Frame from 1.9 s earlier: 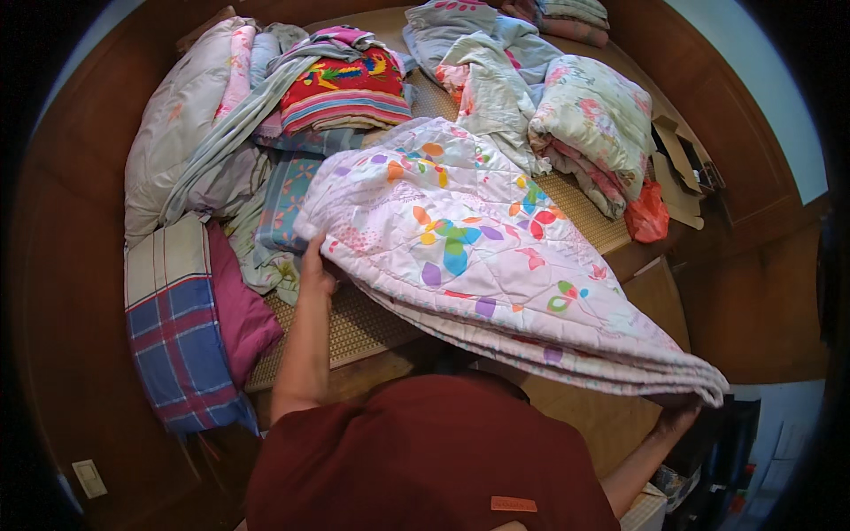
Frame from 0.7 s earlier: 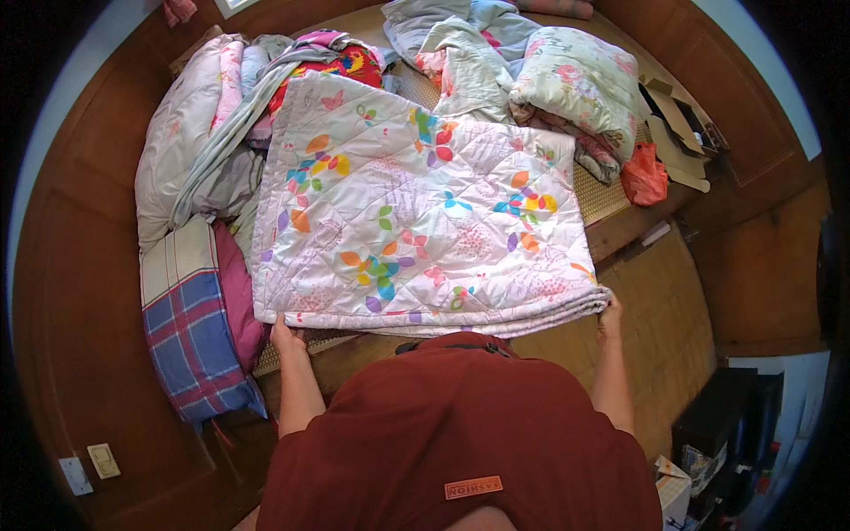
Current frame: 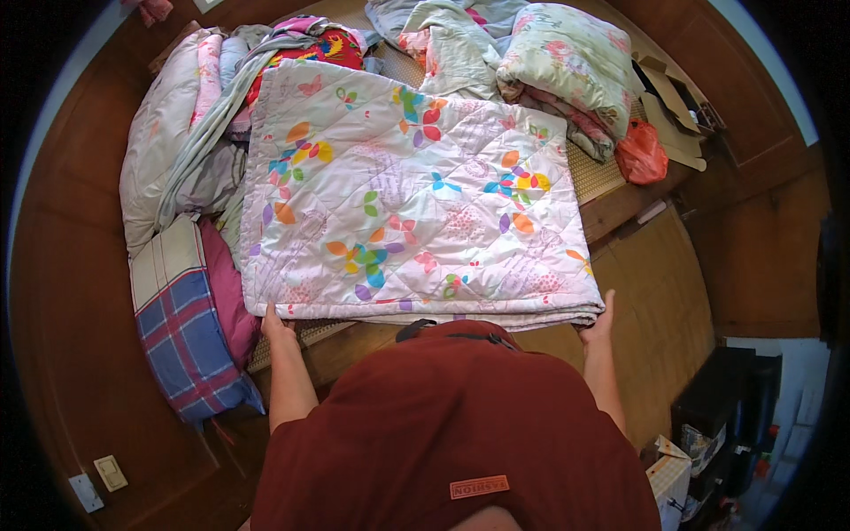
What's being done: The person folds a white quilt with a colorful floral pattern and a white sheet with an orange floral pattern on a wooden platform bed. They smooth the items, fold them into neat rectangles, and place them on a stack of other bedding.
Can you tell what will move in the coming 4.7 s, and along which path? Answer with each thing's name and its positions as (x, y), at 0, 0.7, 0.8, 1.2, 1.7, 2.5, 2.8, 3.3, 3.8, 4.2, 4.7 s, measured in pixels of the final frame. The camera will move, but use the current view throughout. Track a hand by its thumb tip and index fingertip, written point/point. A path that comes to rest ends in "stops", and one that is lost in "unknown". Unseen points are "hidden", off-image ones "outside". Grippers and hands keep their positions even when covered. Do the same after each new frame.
white quilt with colorful floral pattern: (414, 206) (400, 202) (386, 193) (291, 181) (291, 177) (338, 159) (343, 167) (343, 222) (291, 292) (304, 319) (307, 320)
left hand: (269, 298)/(272, 301) (429, 318)/(418, 281) (444, 326)/(432, 283) (409, 301)/(403, 296) (373, 297)/(370, 292) (361, 296)/(362, 296) (318, 385)/(316, 372) (354, 383)/(358, 378) (344, 383)/(352, 373) (370, 382)/(377, 379) (366, 364)/(367, 362)
right hand: (608, 290)/(587, 287) (594, 263)/(586, 260) (584, 212)/(575, 209) (236, 228)/(238, 199) (351, 222)/(351, 207) (436, 184)/(438, 184) (424, 156)/(416, 172) (437, 145)/(428, 152) (363, 326)/(329, 318) (411, 372)/(385, 374) (386, 271)/(375, 256)

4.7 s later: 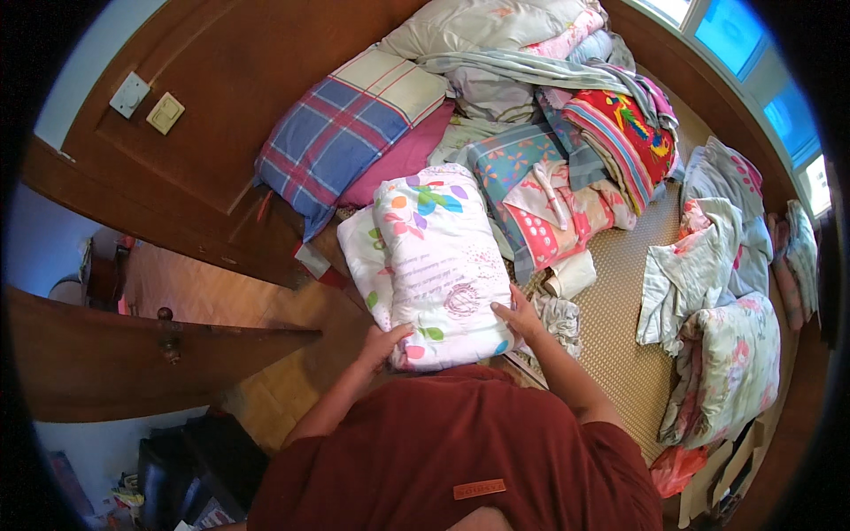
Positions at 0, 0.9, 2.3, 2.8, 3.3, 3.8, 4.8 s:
white quilt with colorful floral pattern: (432, 265) (431, 148) (345, 98) (362, 100) stops
crumpled gray rag: (556, 325) hidden (552, 327) (543, 335) (573, 409) (605, 431) (641, 460)
left hand: (406, 327)/(407, 325) (358, 151)/(375, 142) (324, 142)/(317, 123) (407, 244)/(418, 228) (429, 271)/(438, 263) (458, 290)/(467, 284) (503, 371)/(504, 360)
right hand: (495, 304)/(502, 286) (523, 184)/(497, 182) (569, 337)/(593, 342) (539, 346)/(540, 336) (556, 415)/(567, 406) (602, 440)/(605, 431) (640, 465)/(653, 458)

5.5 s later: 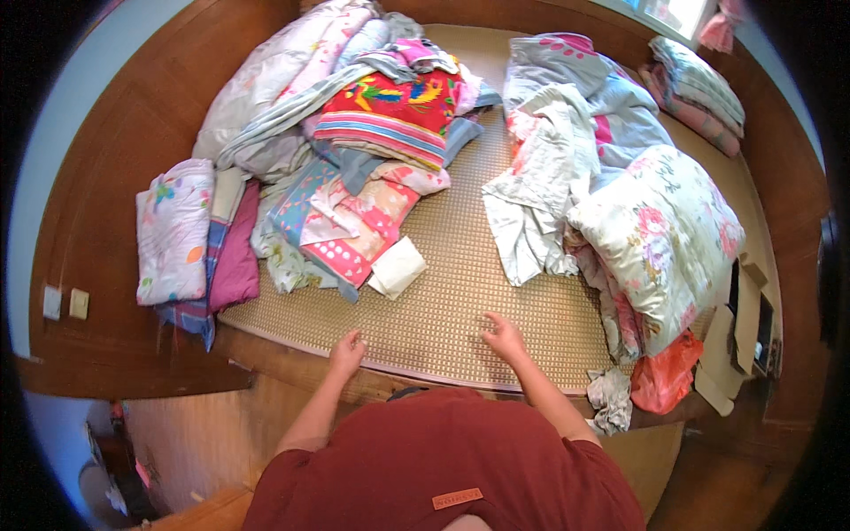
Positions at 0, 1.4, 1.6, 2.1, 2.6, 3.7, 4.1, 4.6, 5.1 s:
white sheet with orange floral pattern: (542, 179) (498, 222) (463, 283) (457, 295) (457, 298) (449, 310) (444, 316) (445, 319) (434, 323)
left hand: (363, 343)/(356, 332) (392, 335)/(382, 320) (398, 302)/(395, 299) (396, 324)/(393, 297) (393, 324)/(387, 297) (369, 329)/(386, 325) (369, 339)/(389, 336) (352, 333)/(367, 331) (321, 326)/(341, 321)
right hand: (481, 335)/(488, 317) (473, 303)/(487, 304) (460, 372)/(464, 369) (496, 352)/(492, 344) (461, 367)/(454, 353) (477, 343)/(480, 342) (442, 334)/(434, 331) (415, 366)/(420, 337) (517, 322)/(514, 315)

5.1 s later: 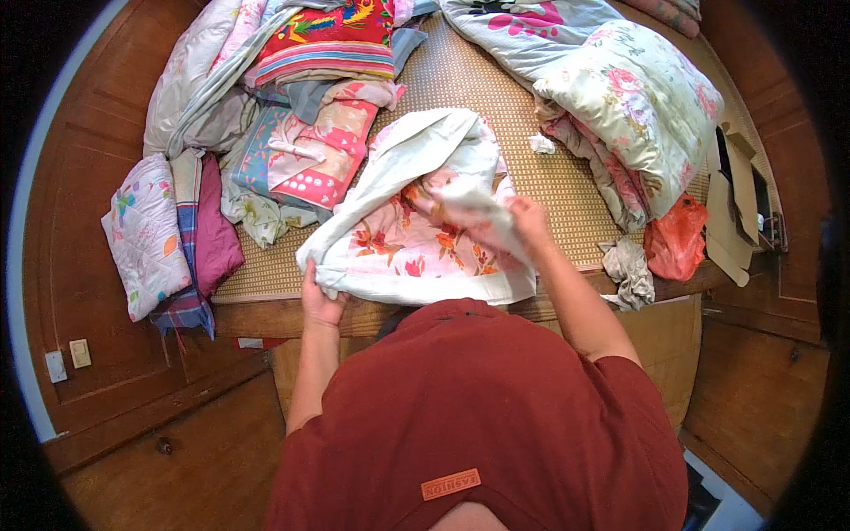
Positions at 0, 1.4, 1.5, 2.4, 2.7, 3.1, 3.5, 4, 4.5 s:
white sheet with orange floral pattern: (425, 219) (443, 250) (443, 250) (469, 140) (450, 183) (445, 180) (460, 176) (458, 181) (465, 180)
left hand: (310, 260)/(329, 250) (314, 389)/(310, 360) (305, 381)/(298, 356) (283, 274)/(278, 260) (305, 299)/(311, 284) (335, 313)/(331, 292) (342, 324)/(330, 304) (349, 328)/(339, 315) (353, 325)/(342, 310)
right hand: (511, 203)/(506, 197) (481, 194)/(490, 196) (481, 191)/(488, 192) (596, 230)/(601, 222) (548, 268)/(551, 266) (582, 217)/(590, 217) (590, 190)/(602, 200) (577, 197)/(582, 196) (610, 203)/(610, 216)

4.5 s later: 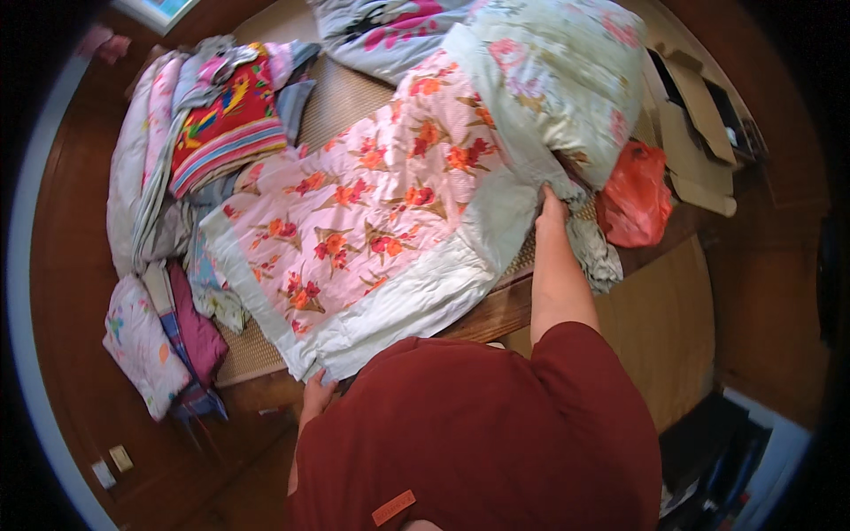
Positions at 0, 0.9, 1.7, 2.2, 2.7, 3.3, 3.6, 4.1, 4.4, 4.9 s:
white sheet with orange floral pattern: (385, 219) (383, 224) (337, 249) (300, 271) (292, 275) (314, 255) (345, 235) (377, 230) (371, 222) (339, 188)
left hand: (334, 381)/(323, 369) (324, 367)/(325, 367) (292, 385)/(292, 373) (283, 376)/(284, 363) (274, 374)/(275, 360) (275, 382)/(273, 368) (262, 381)/(259, 371) (206, 384)/(208, 373) (188, 387)/(190, 375) (143, 451)/(138, 428)
right hand: (545, 184)/(552, 195) (631, 144)/(633, 152) (316, 347)/(306, 327) (270, 352)/(283, 350) (264, 358)/(267, 357) (274, 365)/(268, 358) (305, 327)/(302, 312) (537, 220)/(549, 211) (577, 196)/(577, 195) (659, 82)/(625, 55)

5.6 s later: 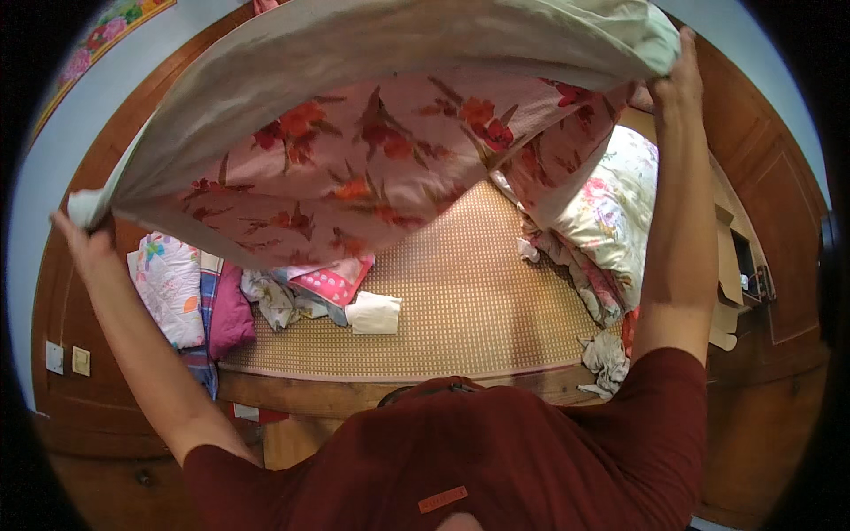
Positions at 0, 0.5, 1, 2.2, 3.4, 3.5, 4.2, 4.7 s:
white sheet with orange floral pattern: (379, 139) (431, 288) (433, 311) (413, 235) (378, 222) (364, 214) (383, 356) (364, 208)
left hand: (59, 222)/(84, 197) (238, 383)/(255, 376) (290, 390)/(284, 389) (300, 269)/(298, 265) (270, 361)/(274, 354) (234, 357)/(239, 346) (125, 445)/(124, 416) (115, 201)/(122, 192)
right hand: (686, 38)/(654, 26) (625, 313)/(614, 309) (598, 333)/(614, 330) (540, 213)/(549, 204) (481, 93)/(475, 94) (515, 42)/(504, 40) (772, 300)/(771, 276) outside

